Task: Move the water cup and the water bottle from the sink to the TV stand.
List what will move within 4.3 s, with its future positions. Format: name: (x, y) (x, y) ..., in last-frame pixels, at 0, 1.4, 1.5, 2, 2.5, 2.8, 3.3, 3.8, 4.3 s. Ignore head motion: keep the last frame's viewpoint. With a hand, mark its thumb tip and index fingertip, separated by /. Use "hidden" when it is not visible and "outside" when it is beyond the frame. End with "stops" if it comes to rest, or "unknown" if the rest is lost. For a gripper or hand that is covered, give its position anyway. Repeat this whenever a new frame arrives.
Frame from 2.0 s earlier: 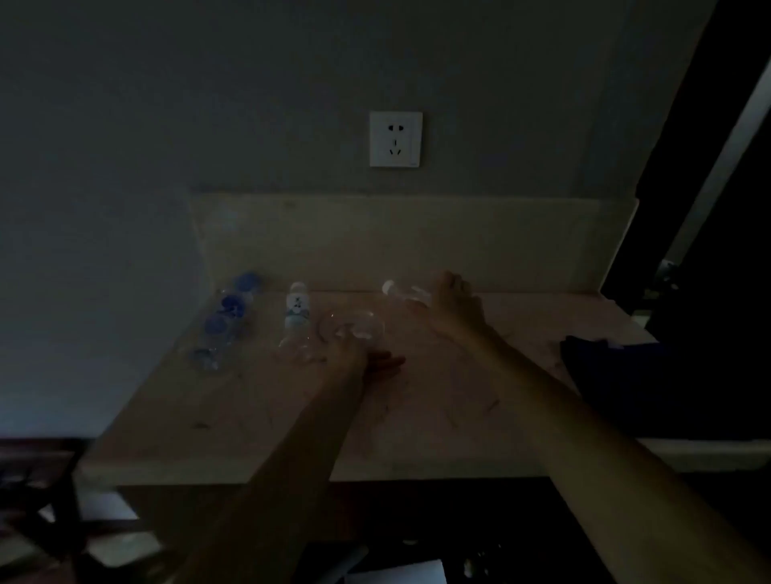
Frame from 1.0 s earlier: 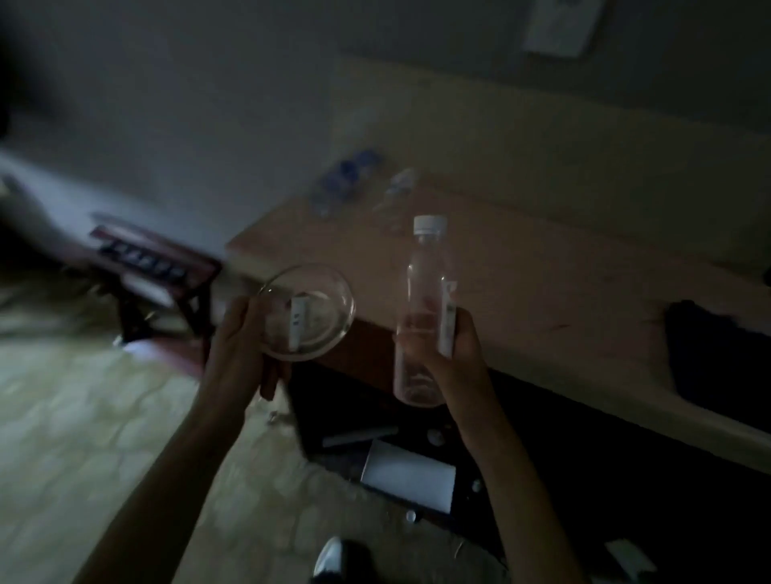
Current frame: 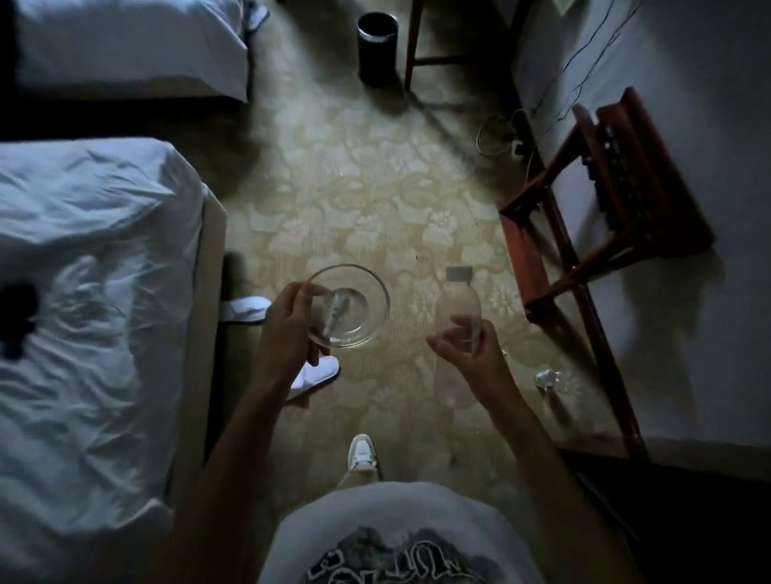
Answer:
clear glass cup: (346, 306) outside outside outside outside outside outside outside outside
clear bottle with white cap: (458, 335) outside outside outside outside outside outside outside outside
left hand: (306, 288)/(325, 298) outside outside outside outside outside outside outside outside
right hand: (430, 344)/(453, 321) outside outside outside outside outside outside outside outside

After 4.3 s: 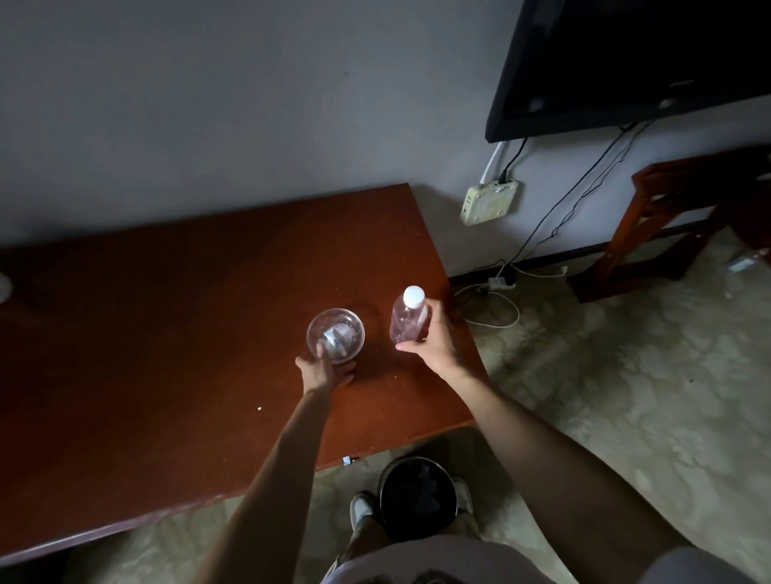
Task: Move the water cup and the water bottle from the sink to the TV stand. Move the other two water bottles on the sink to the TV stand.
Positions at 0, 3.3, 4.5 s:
left hand: (324, 338)/(323, 351) outside outside
right hand: (398, 352)/(421, 309) outside outside

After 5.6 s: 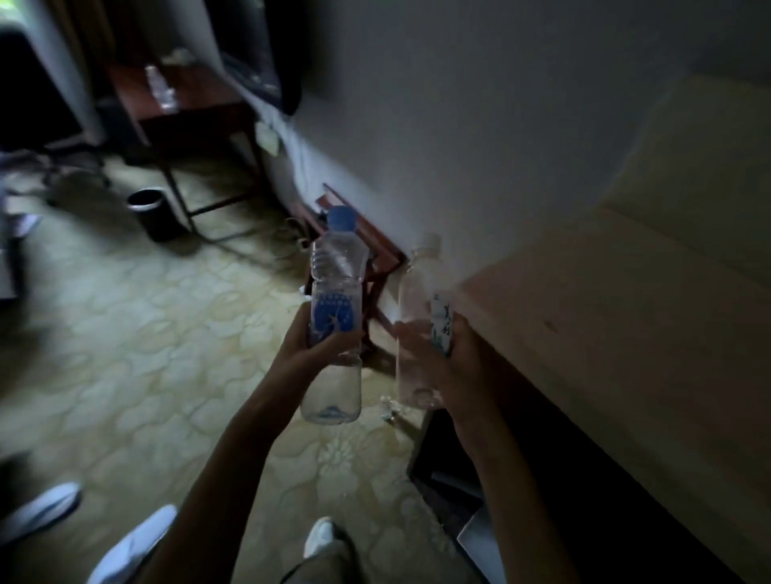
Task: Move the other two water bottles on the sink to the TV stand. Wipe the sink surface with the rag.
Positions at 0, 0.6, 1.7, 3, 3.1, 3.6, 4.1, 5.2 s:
clear bottle with blue cap and label: (336, 317) (49, 289) (44, 131) (125, 76) (128, 77) (142, 85) (143, 85) hidden
clear bottle with white cap and white label: (424, 325) (150, 253) (85, 122) (142, 89) (141, 91) (148, 95) (148, 95) hidden
left hand: (355, 335)/(350, 311) (66, 278)/(69, 285) (51, 123)/(49, 132) (121, 79)/(127, 74) (124, 80)/(130, 75) (136, 88)/(144, 83) (105, 113)/(106, 111) (129, 168)/(128, 168)
right hand: (394, 333)/(416, 316) (131, 253)/(151, 249) (74, 115)/(89, 126) (129, 89)/(149, 87) (129, 92)/(147, 88) (135, 95)/(151, 93) (109, 128)/(111, 138) (55, 200)/(53, 198)

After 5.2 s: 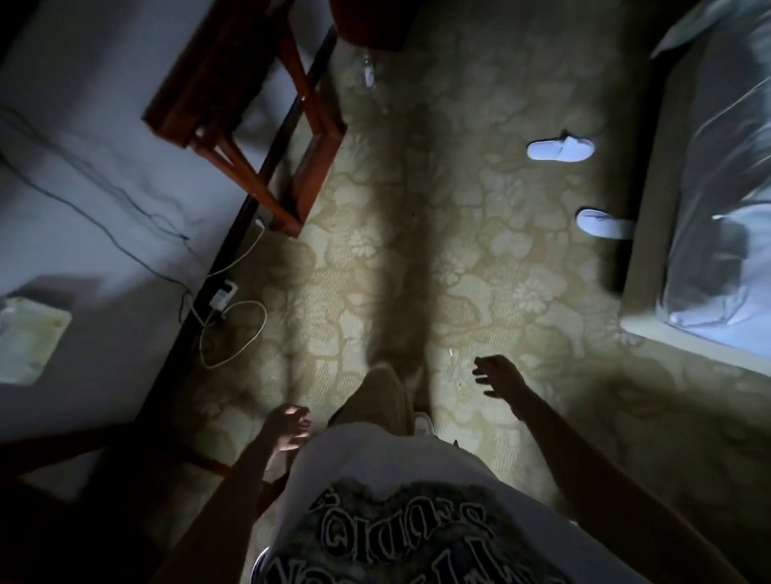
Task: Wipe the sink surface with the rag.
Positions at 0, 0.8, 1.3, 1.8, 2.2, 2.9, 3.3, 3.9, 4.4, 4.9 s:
left hand: (309, 414)/(309, 419) (420, 76)/(417, 85) unknown
right hand: (476, 361)/(477, 369) (532, 177)/(528, 190) outside outside outside outside outside outside outside outside

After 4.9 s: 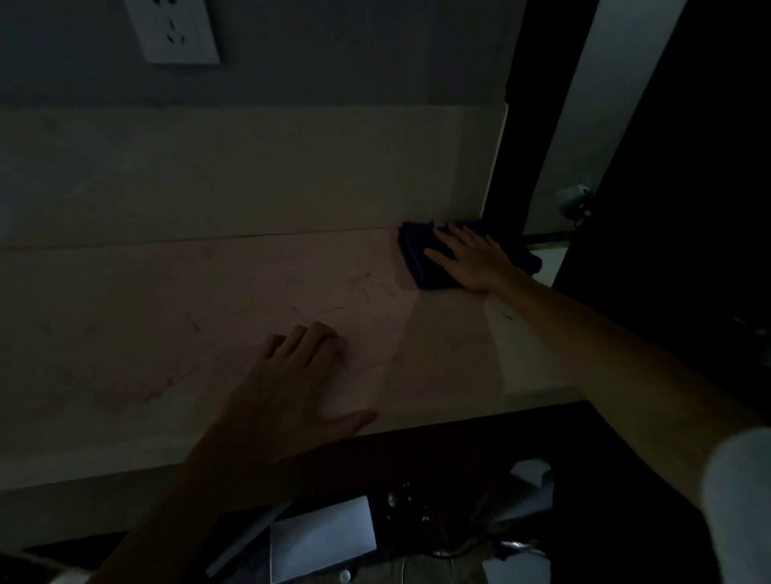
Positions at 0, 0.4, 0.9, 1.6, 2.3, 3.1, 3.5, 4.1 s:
folded dark purple rag: (461, 254) (462, 293) (416, 306) (365, 368) (294, 255) (229, 306) (207, 270) (110, 378)
left hand: (372, 410)/(338, 356) (369, 411)/(335, 355) (313, 417)/(281, 363) (267, 431)/(235, 372) (223, 438)/(190, 361) (127, 436)/(101, 395) (127, 443)/(92, 392) outside
right hand: (427, 252)/(438, 232) (416, 296)/(423, 264) (368, 309)/(376, 275) (301, 385)/(316, 330) (239, 260)/(261, 235) (158, 315)/(187, 279) (140, 280)/(171, 252) (1, 396)/(60, 338)

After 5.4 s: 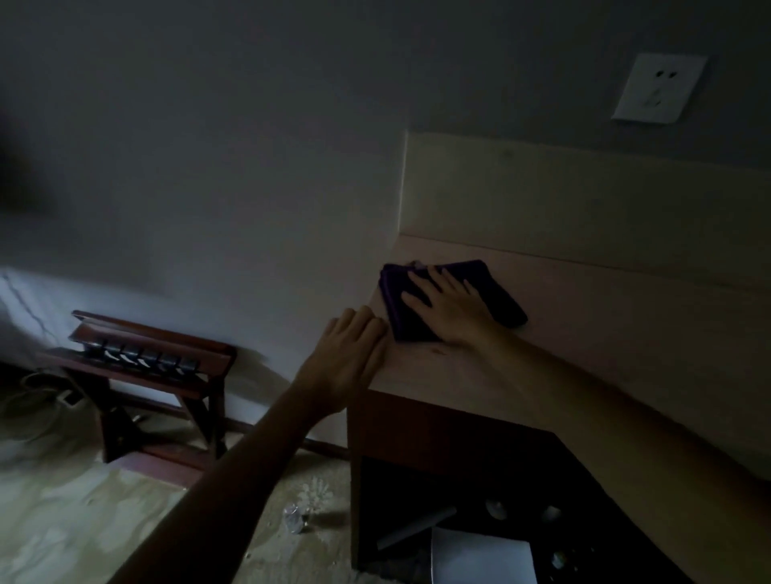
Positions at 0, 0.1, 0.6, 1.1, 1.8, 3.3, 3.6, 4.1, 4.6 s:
folded dark purple rag: (447, 300) (438, 276) (428, 301) (425, 314) (421, 253) outside outside (565, 281) (422, 267)
left hand: (388, 341)/(383, 337) (382, 339)/(378, 333) (380, 340)/(372, 326) (381, 325)/(379, 316) (492, 328)/(481, 315) (582, 359)/(530, 343) (611, 364)/(555, 336) (599, 357)/(569, 334) (573, 356)/(563, 328)
right hand: (406, 294)/(413, 272) (399, 270)/(406, 252) (384, 298)/(391, 272) (384, 313)/(383, 285) (383, 258)/(383, 239) outside outside (551, 296)/(517, 264) (405, 287)/(374, 263)

